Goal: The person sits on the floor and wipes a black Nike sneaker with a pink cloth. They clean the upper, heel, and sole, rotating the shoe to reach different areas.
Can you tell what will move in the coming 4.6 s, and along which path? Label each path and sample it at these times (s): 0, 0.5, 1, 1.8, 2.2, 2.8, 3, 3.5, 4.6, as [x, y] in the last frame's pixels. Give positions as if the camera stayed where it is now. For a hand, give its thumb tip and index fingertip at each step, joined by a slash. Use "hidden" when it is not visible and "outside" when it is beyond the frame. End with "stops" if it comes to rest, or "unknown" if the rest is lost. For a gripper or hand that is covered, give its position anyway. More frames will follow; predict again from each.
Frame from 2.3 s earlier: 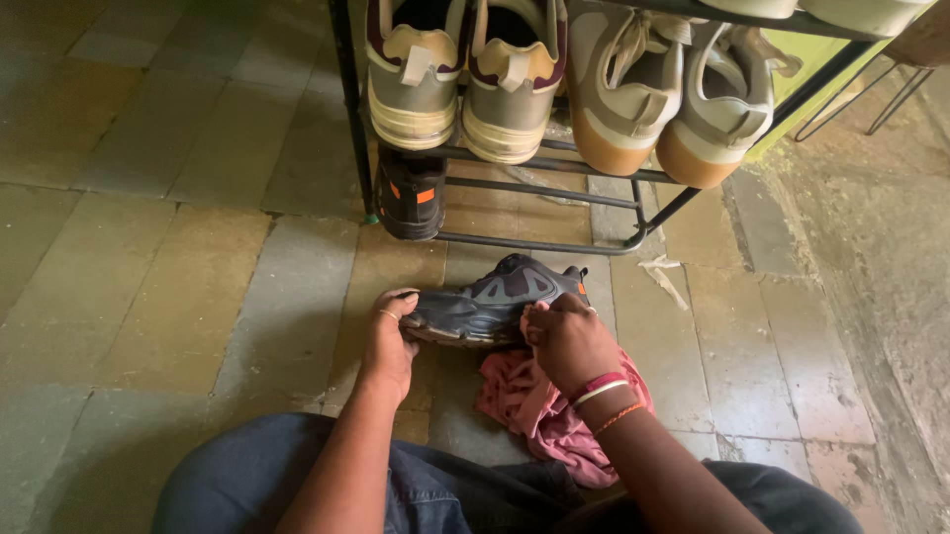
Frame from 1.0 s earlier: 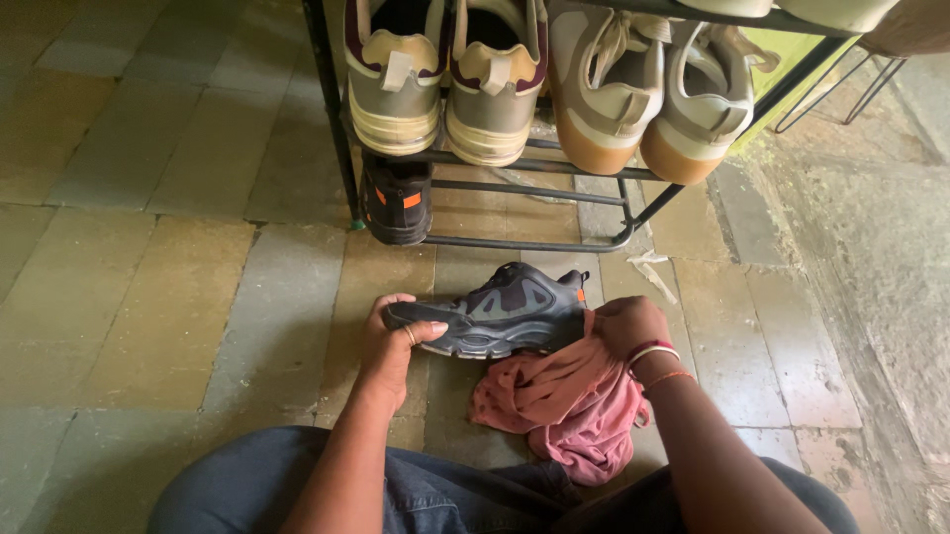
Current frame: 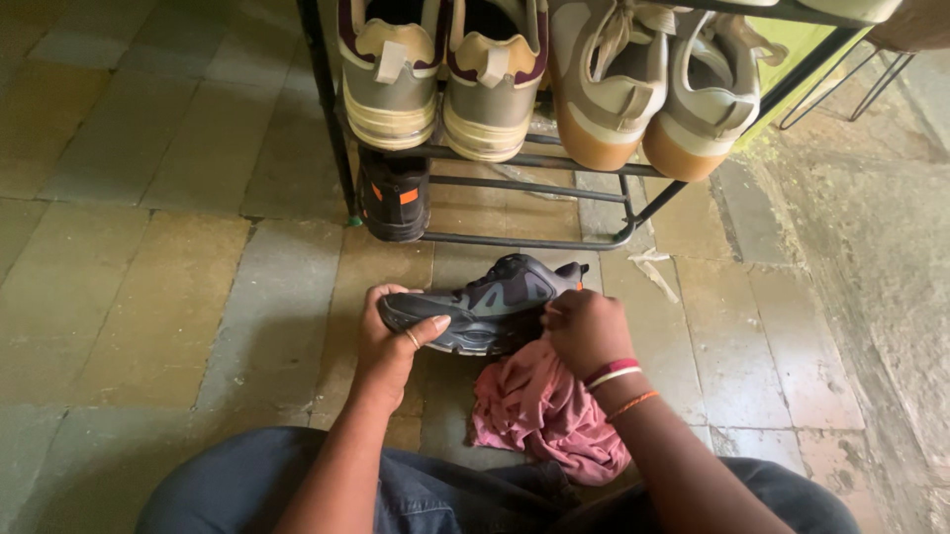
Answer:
black Nike sneaker: [488, 307] [496, 312] [503, 321] [512, 321] [511, 323] [507, 313] [501, 311] [499, 310] [510, 310]
pink cloth: [546, 409] [535, 402] [540, 407] [540, 410] [542, 407] [542, 403] [545, 403] [545, 403] [566, 391]
left hand: [443, 320]/[411, 290] [460, 334]/[430, 292] [464, 345]/[439, 296] [464, 348]/[440, 300] [464, 350]/[439, 299] [459, 336]/[430, 297] [446, 328]/[418, 296] stops
right hand: [547, 312]/[549, 307] [529, 300]/[526, 289] [523, 321]/[518, 309] [556, 313]/[545, 308] [539, 326]/[544, 321] [504, 327]/[484, 308] [540, 312]/[524, 301] [535, 309]/[531, 298] [499, 339]/[478, 318]

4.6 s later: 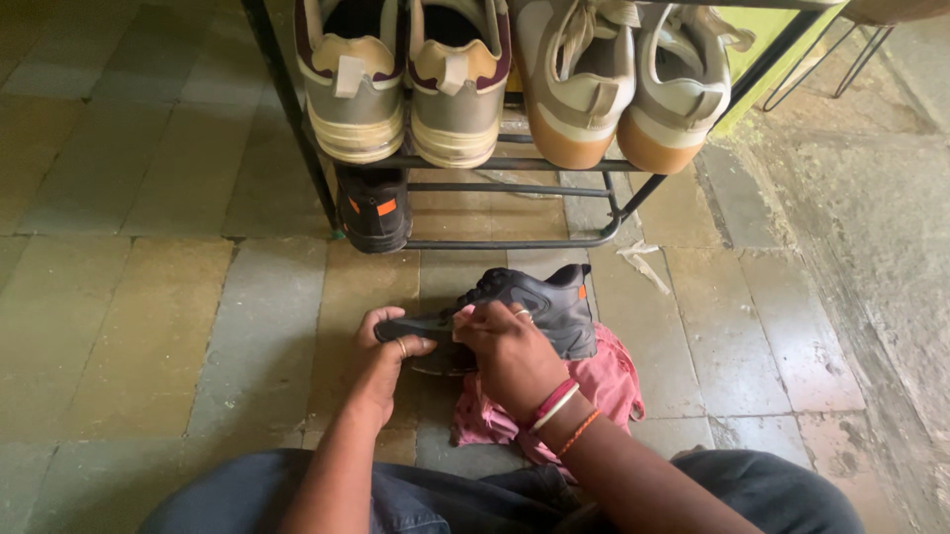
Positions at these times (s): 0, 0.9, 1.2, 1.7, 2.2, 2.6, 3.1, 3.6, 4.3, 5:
left hand: [427, 345]/[403, 311] [422, 348]/[403, 314] [422, 350]/[404, 313] [426, 351]/[407, 312] [437, 353]/[411, 311] [443, 347]/[416, 309] [426, 317]/[403, 309] [412, 321]/[392, 317] [423, 329]/[402, 309] [431, 334]/[408, 309]
right hand: [479, 347]/[457, 328] [572, 294]/[576, 298] [570, 288]/[575, 278] [533, 300]/[529, 287] [487, 327]/[479, 318] [474, 331]/[472, 323] [454, 374]/[425, 350] [562, 306]/[558, 303] [502, 315]/[486, 306] [561, 293]/[552, 285]

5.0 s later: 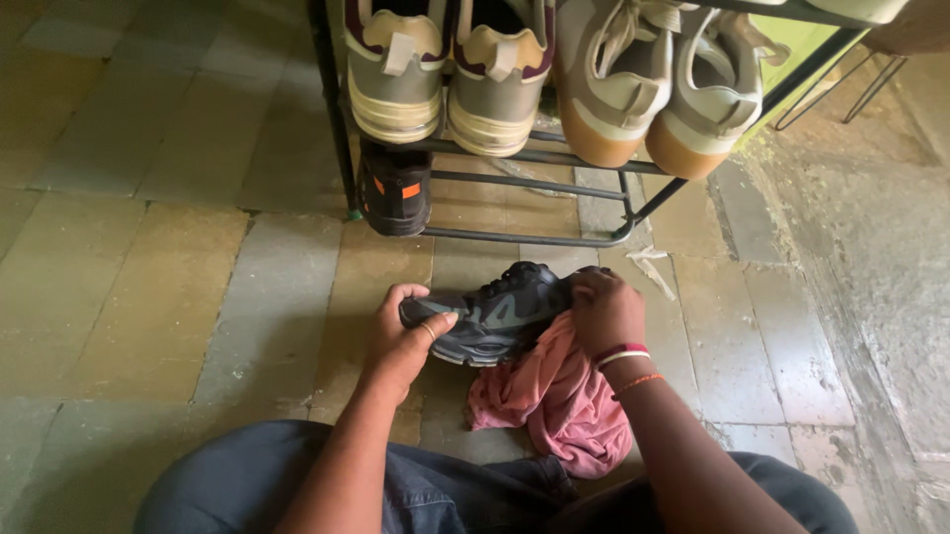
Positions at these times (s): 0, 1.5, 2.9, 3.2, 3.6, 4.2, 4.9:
black Nike sneaker: [500, 314] [536, 317] [517, 321] [504, 328] [494, 328] [543, 318] [470, 345]
pink cloth: [554, 396] [537, 415] [562, 410] [552, 414] [601, 391] [596, 385] [566, 398]
left hand: [452, 319]/[429, 293] [500, 366]/[466, 283] [446, 364]/[440, 288] [429, 339]/[416, 283] [568, 360]/[577, 343] [550, 339]/[553, 304] [431, 310]/[422, 305]
right hand: [579, 288]/[571, 280] [497, 328]/[479, 310] [596, 335]/[586, 304] [559, 362]/[547, 333] [645, 343]/[653, 323] [637, 304]/[635, 298] [536, 329]/[536, 316]

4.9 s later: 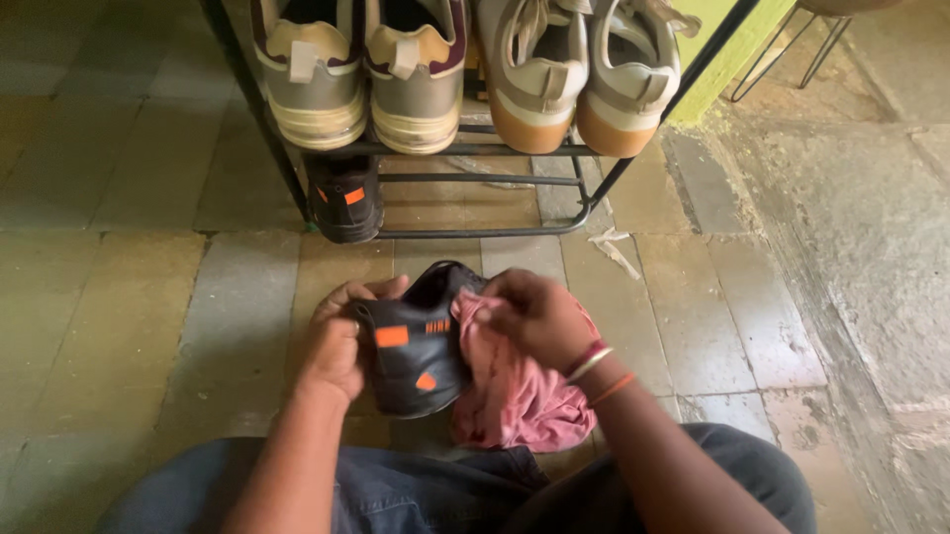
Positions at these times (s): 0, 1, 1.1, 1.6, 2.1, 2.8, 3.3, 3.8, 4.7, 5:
black Nike sneaker: [422, 338] [443, 333] [436, 336] [419, 330] [408, 320] [451, 294] [469, 294] [460, 294] [441, 312] [446, 313]
pink cloth: [517, 381] [522, 370] [511, 376] [517, 370] [500, 374] [517, 349] [504, 344] [504, 350] [507, 371] [514, 369]
left hand: [380, 307]/[370, 303] [404, 321]/[377, 325] [396, 314]/[385, 319] [342, 292]/[375, 315] [377, 323]/[394, 323] [388, 305]/[417, 310] [394, 296]/[433, 312] [389, 294]/[425, 308] [421, 328]/[421, 323] [426, 342]/[421, 312]
right hand: [483, 317]/[483, 304] [527, 276]/[533, 268] [516, 286]/[517, 277] [453, 324]/[437, 301] [467, 313]/[449, 292] [414, 343]/[387, 326] [397, 352]/[381, 342] [414, 335]/[394, 332] [497, 287]/[497, 277] [497, 280]/[498, 274]

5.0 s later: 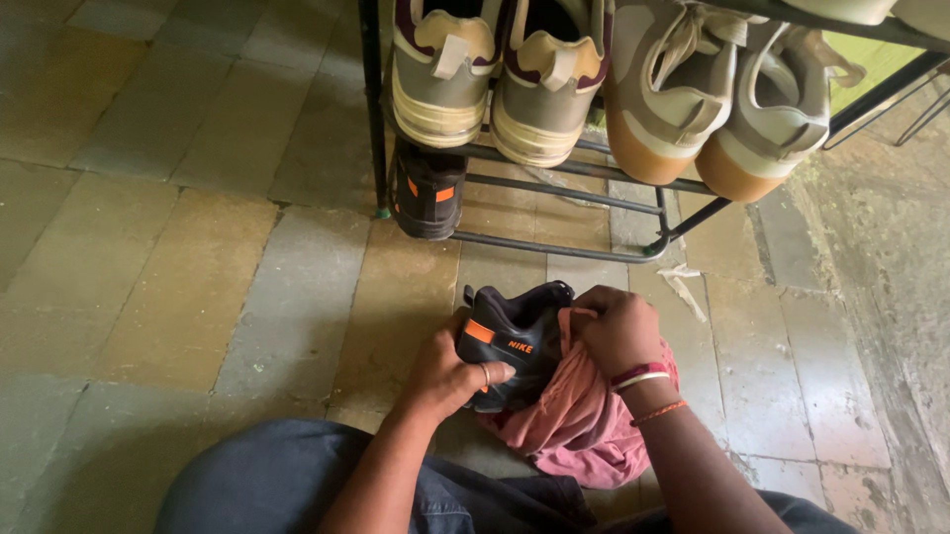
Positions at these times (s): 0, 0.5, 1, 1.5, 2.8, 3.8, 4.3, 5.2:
black Nike sneaker: [524, 341] [518, 337] [519, 340] [513, 339] [509, 328] [514, 329] [513, 329] [523, 332]
pink cloth: [582, 409] [576, 417] [571, 414] [571, 415] [562, 414] [567, 415] [574, 412] [581, 419]
left hand: [502, 369]/[496, 334] [497, 356]/[483, 335] [502, 363]/[485, 326] [496, 352]/[486, 333] [474, 333]/[472, 328] stops
right hand: [576, 313]/[576, 306] [531, 338]/[530, 327] [545, 327]/[542, 323] [537, 338]/[534, 326] [580, 317]/[578, 314] [567, 318]/[568, 312] [528, 340]/[515, 331] [619, 321]/[637, 332]

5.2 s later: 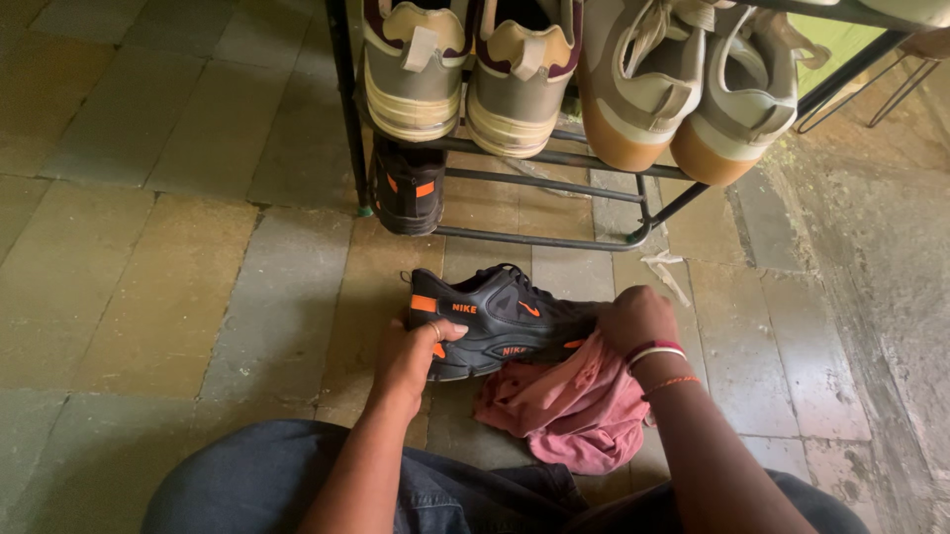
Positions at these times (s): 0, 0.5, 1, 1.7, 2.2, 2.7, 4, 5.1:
pink cloth: [568, 403] [557, 405] [570, 391] [566, 398] [571, 399] [577, 401] [578, 385] [575, 386]
left hand: [457, 330]/[454, 323] [451, 327]/[447, 323] [452, 325]/[455, 321] [455, 328]/[457, 320] [456, 327]/[455, 318] [458, 333]/[457, 324] [426, 293]/[455, 307] [427, 292]/[446, 311]
right hand: [602, 305]/[621, 315] [577, 325]/[587, 325] [502, 336]/[497, 324] [527, 331]/[525, 328] [607, 297]/[616, 301] [615, 303]/[616, 303] [467, 332]/[462, 316] [468, 333]/[458, 313]

